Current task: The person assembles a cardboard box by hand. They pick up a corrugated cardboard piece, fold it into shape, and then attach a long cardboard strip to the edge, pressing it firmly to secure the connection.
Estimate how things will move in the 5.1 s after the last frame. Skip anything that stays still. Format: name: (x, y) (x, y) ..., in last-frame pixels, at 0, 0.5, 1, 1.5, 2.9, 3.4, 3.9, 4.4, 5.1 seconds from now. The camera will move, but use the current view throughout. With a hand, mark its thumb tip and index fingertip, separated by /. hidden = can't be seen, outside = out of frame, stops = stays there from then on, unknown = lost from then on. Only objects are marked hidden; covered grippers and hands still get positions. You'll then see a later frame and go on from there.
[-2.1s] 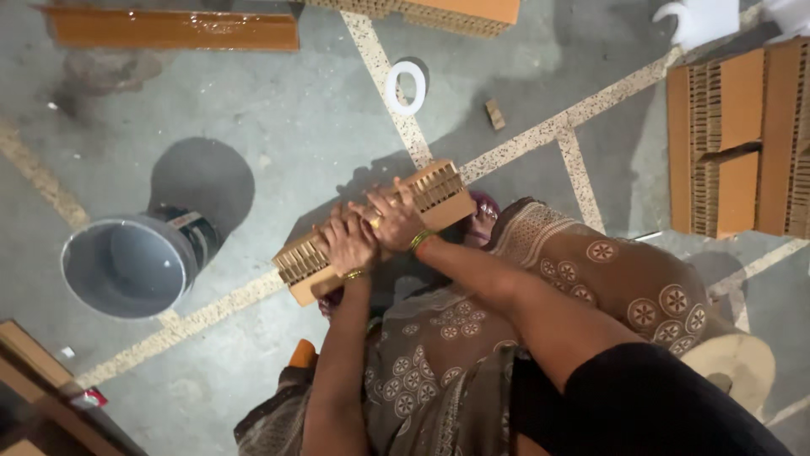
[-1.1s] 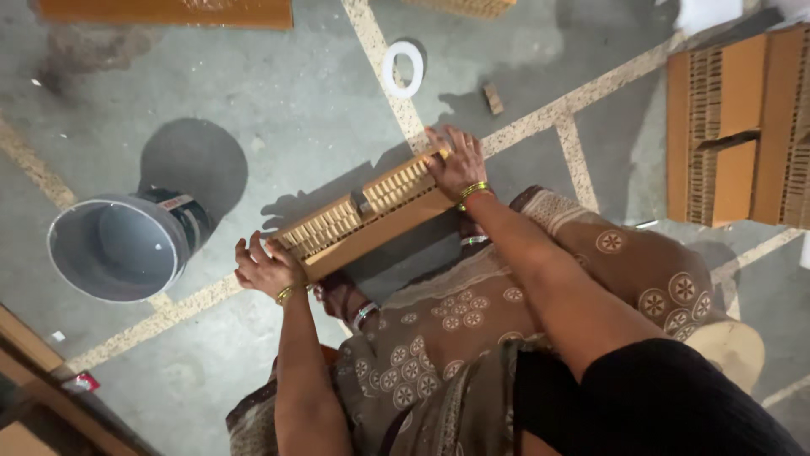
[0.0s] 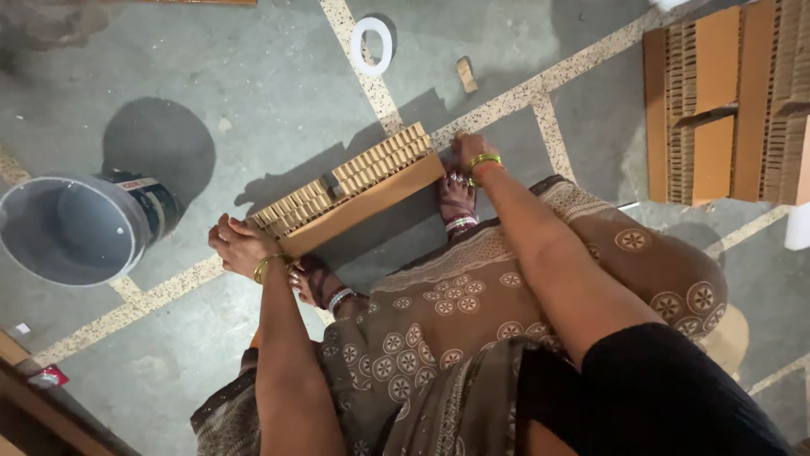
notched honeycomb cardboard block with edge strip: (344, 196) (345, 197) (344, 196) (345, 200) (338, 180) (341, 174) (346, 176) (352, 179) (344, 171)
left hand: (230, 222)/(225, 216) (232, 222)/(225, 216) (231, 222)/(226, 216) (231, 223)/(227, 217) (234, 200)/(233, 198) (266, 180)/(246, 171) (327, 158)/(313, 146) (335, 164)/(319, 148) (240, 185)/(232, 184)
right hand: (453, 159)/(458, 146) (462, 146)/(460, 138) (451, 153)/(449, 145) (464, 141)/(458, 141) (378, 137)/(375, 111) (370, 133)/(362, 104) (340, 165)/(330, 146) (343, 166)/(331, 139) (399, 112)/(397, 90)

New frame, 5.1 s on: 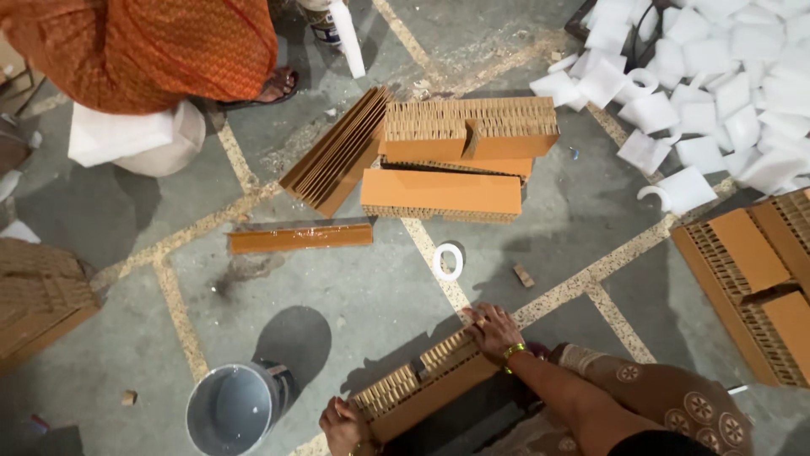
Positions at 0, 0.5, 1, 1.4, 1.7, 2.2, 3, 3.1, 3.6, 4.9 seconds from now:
left hand: (338, 395)/(332, 393) (405, 376)/(390, 360) (420, 365)/(406, 354) (366, 388)/(348, 374) (337, 403)/(325, 395) (339, 387)/(327, 378) (415, 366)/(401, 351) (415, 365)/(402, 350) (341, 389)/(323, 381) (418, 368)/(403, 352)
right hand: (469, 327)/(467, 309) (433, 365)/(423, 343) (422, 370)/(414, 353) (452, 344)/(442, 324) (468, 327)/(463, 304) (460, 318)/(457, 296) (420, 370)/(410, 351) (421, 371)/(410, 350) (455, 333)/(452, 310) (419, 369)/(407, 348)

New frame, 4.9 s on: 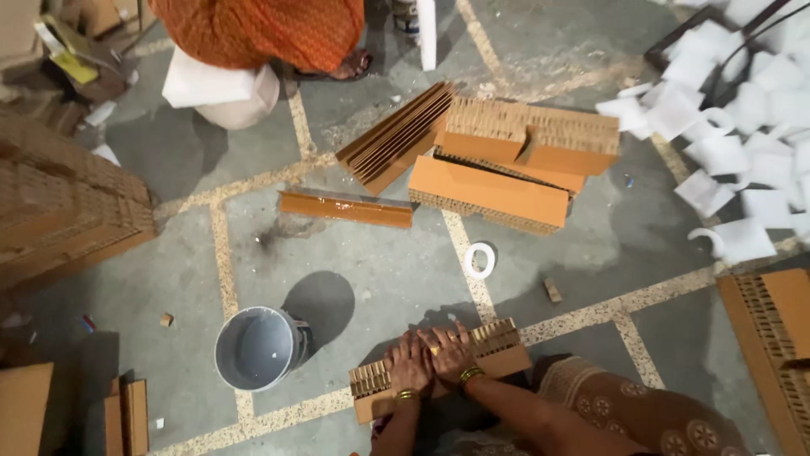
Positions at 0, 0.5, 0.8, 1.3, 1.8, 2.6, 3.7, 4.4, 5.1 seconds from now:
notched honeycomb cardboard block with edge strip: (440, 371) (432, 369) (430, 361) (429, 356) (441, 361) (434, 356) (436, 364) (433, 366) (432, 359)
left hand: (426, 350)/(414, 333) (345, 366)/(329, 360) (346, 361)/(343, 356) (402, 345)/(389, 334) (424, 343)/(414, 329) (360, 350)/(352, 342) (426, 346)/(416, 329) (349, 367)/(340, 362) (397, 348)/(386, 333)
right hand: (427, 350)/(419, 328) (475, 323)/(479, 299) (475, 318)/(478, 296) (442, 340)/(437, 322) (426, 343)/(420, 326) (473, 312)/(472, 291) (430, 343)/(418, 324) (485, 316)/(486, 295) (460, 329)/(452, 310)

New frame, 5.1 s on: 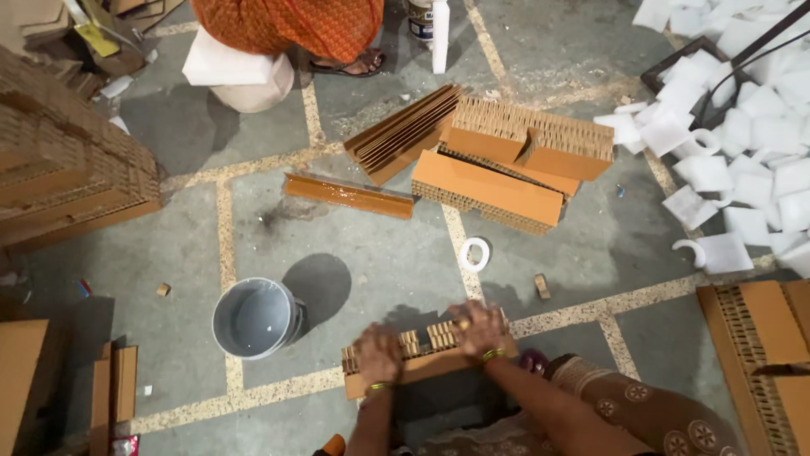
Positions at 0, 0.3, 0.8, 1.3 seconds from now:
left hand: (394, 340)/(385, 325) (427, 341)/(418, 326) (425, 333)/(416, 314) (341, 341)/(334, 337)
right hand: (457, 327)/(451, 308) (430, 344)/(423, 324) (428, 334)/(423, 309) (479, 308)/(483, 288)

